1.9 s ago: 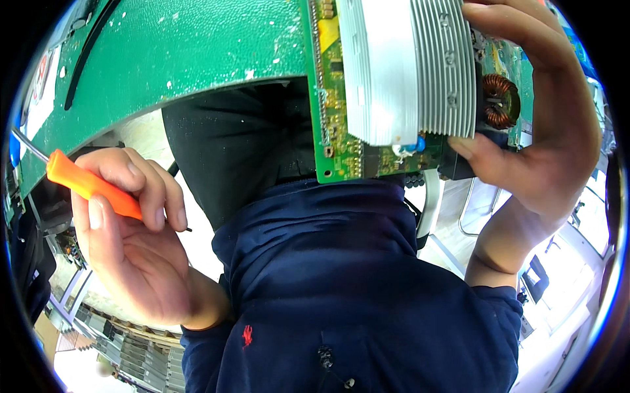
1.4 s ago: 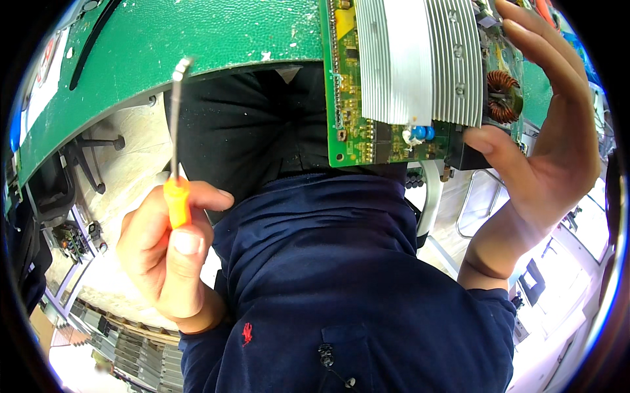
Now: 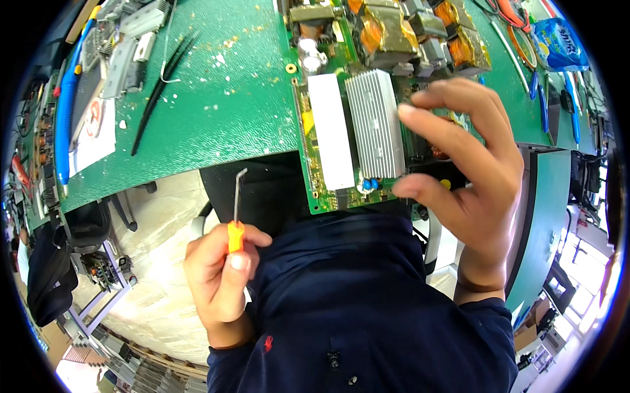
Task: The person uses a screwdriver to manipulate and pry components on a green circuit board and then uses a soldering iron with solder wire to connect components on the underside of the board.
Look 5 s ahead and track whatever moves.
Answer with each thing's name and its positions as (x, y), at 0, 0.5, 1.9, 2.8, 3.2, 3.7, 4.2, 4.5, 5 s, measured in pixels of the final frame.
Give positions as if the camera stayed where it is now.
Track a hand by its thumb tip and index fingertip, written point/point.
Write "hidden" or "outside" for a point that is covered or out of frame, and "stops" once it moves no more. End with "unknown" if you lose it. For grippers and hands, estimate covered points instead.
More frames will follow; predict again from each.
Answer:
large green circuit board: (384, 74) (384, 74) (452, 65) (537, 84) (567, 88) (548, 80) (360, 29) (342, 34) (344, 55)
orange-handled screwdriver: (236, 231) (250, 219) (222, 184) hidden hidden hidden (102, 0) (121, 7) (90, 47)
left hand: (246, 253)/(262, 240) (255, 244)/(282, 244) (229, 211)/(264, 215) unknown
right hand: (398, 199)/(426, 110) (397, 196)/(422, 173) (482, 181)/(510, 177) (562, 230)/(561, 195) (574, 221)/(574, 186) (591, 180)/(577, 142) (533, 55)/(494, 39) (505, 36)/(469, 42) (501, 48)/(473, 64)

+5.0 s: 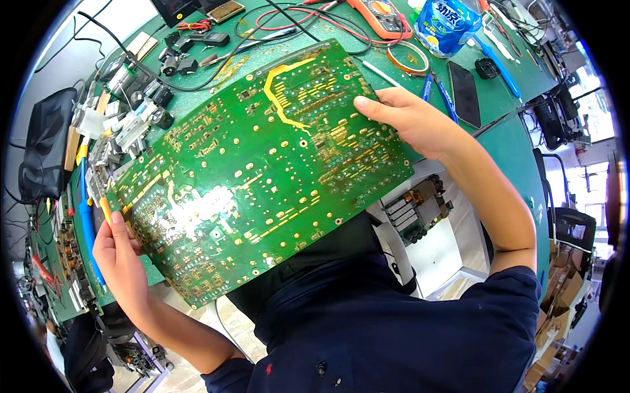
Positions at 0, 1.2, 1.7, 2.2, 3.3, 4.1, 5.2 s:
large green circuit board: (251, 172) (289, 137) (248, 147) (249, 161) (260, 155) (260, 155) (266, 156)
orange-handled screwdriver: (104, 204) (156, 137) (125, 151) (94, 221) (231, 82) (239, 101) (227, 95)
left hand: (111, 209)/(126, 225) (164, 147)/(176, 167) (131, 158)/(144, 175) (104, 226)/(109, 209) (184, 101)/(206, 81) (187, 121)/(210, 99) (184, 115)/(196, 92)
right hand: (354, 99)/(350, 119) (411, 76)/(413, 84) (364, 77)/(388, 95) (349, 77)/(378, 90) (345, 45)/(338, 35) (339, 59)/(331, 52) (333, 63)/(326, 50)

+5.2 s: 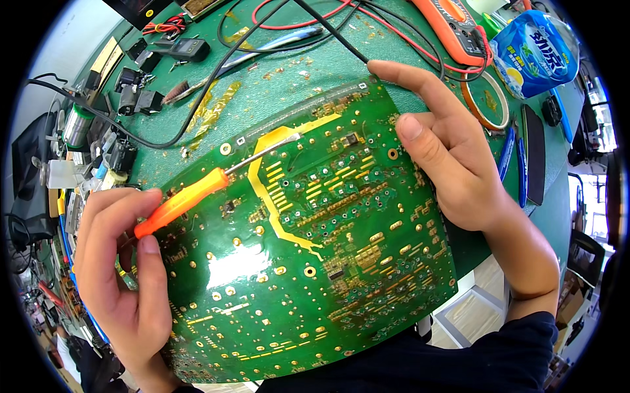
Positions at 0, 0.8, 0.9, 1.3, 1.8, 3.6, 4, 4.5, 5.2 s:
orange-handled screwdriver: (205, 187) (209, 186) (209, 186) (188, 180) (192, 177) stops
right hand: (400, 125)/(378, 79) (405, 122)/(379, 74) (415, 106)/(386, 73) (407, 141)/(375, 99) (389, 148)/(375, 103) (411, 126)/(377, 99) (397, 132)/(365, 96) (400, 125)/(368, 94) (399, 110)/(372, 100)

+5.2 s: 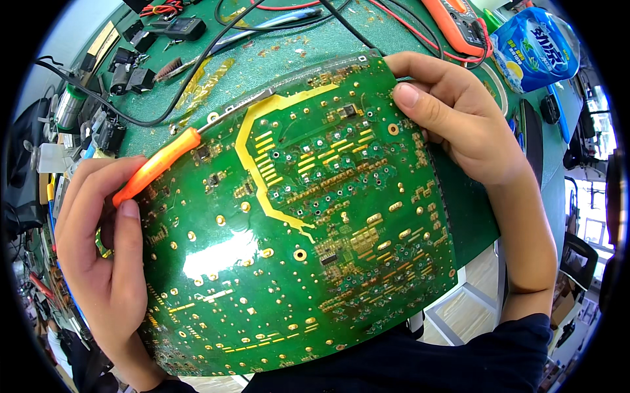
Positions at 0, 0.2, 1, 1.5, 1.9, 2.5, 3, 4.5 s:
large green circuit board: (271, 231) (271, 230) (248, 210) (238, 188) (226, 236) stops
orange-handled screwdriver: (177, 149) (177, 151) (89, 160) (68, 246) (71, 242) stops
blue desoldering pump: (62, 254) (62, 254) (62, 254) (62, 254) (62, 254) (67, 258) (57, 291) (87, 315)
left hand: (123, 202)/(131, 170) (122, 205)/(130, 173) (74, 193)/(72, 165) (70, 257)/(66, 248) (116, 294)/(110, 283) (67, 262)/(61, 266) (62, 303)/(54, 297) (107, 326)/(80, 314)
right hand: (397, 88)/(369, 81) (397, 88)/(368, 80) (384, 65)/(367, 62) (405, 49)/(387, 42) outside (156, 4)/(180, 6) (90, 109)/(120, 75) unknown

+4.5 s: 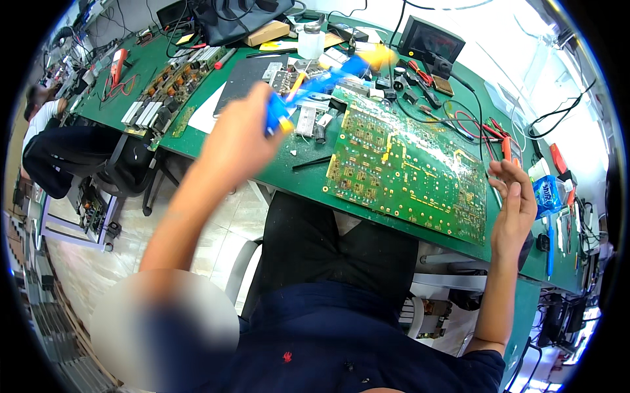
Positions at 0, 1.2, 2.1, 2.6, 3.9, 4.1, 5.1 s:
blue desoldering pump: (279, 110) (278, 77) stops
black-handled soldering iron: (459, 80) hidden (509, 129) (518, 155) hidden hidden (504, 180)
left hand: (280, 132)/(269, 102) (318, 120)/(318, 100) (347, 60)/(362, 76) (466, 120)/(460, 117) (458, 153)/(463, 156) stops
right hand: (517, 181)/(504, 162) (467, 72)/(460, 72) (541, 160)/(529, 146) (538, 173)/(525, 159) (545, 165)/(527, 153) (539, 166)/(529, 157) (520, 174)/(511, 181)

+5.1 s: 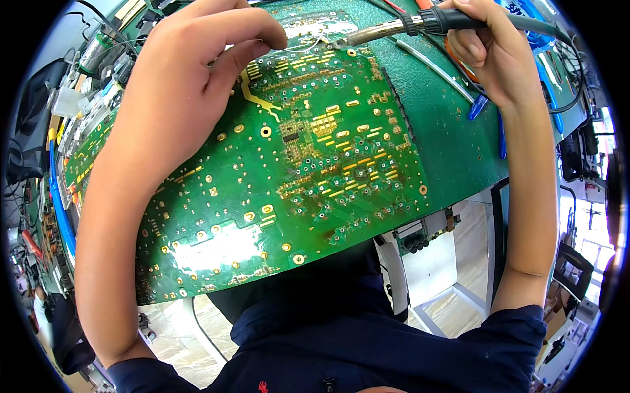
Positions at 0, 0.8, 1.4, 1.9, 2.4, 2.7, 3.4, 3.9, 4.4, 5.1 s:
black-handled soldering iron: (433, 22) (424, 21) (418, 13) (397, 11) (400, 10) (404, 8) (405, 10) (408, 8) (407, 7) (402, 7)
thin silver solder wire: (297, 47) (293, 51) (283, 42) (296, 50) (301, 62) (299, 63) (301, 43) (322, 24) (324, 41) (317, 38)
left hand: (257, 42)/(274, 37) (246, 56)/(260, 32) (234, 53)/(251, 33) (259, 49)/(264, 42) (261, 55)/(265, 50) (263, 54)/(266, 48) (252, 46)/(277, 34) (262, 30)/(301, 15) (280, 44)/(307, 44) (281, 44)/(295, 39)
right hand: outside/(451, 20) outside/(449, 18) outside outside outside outside outside outside outside outside

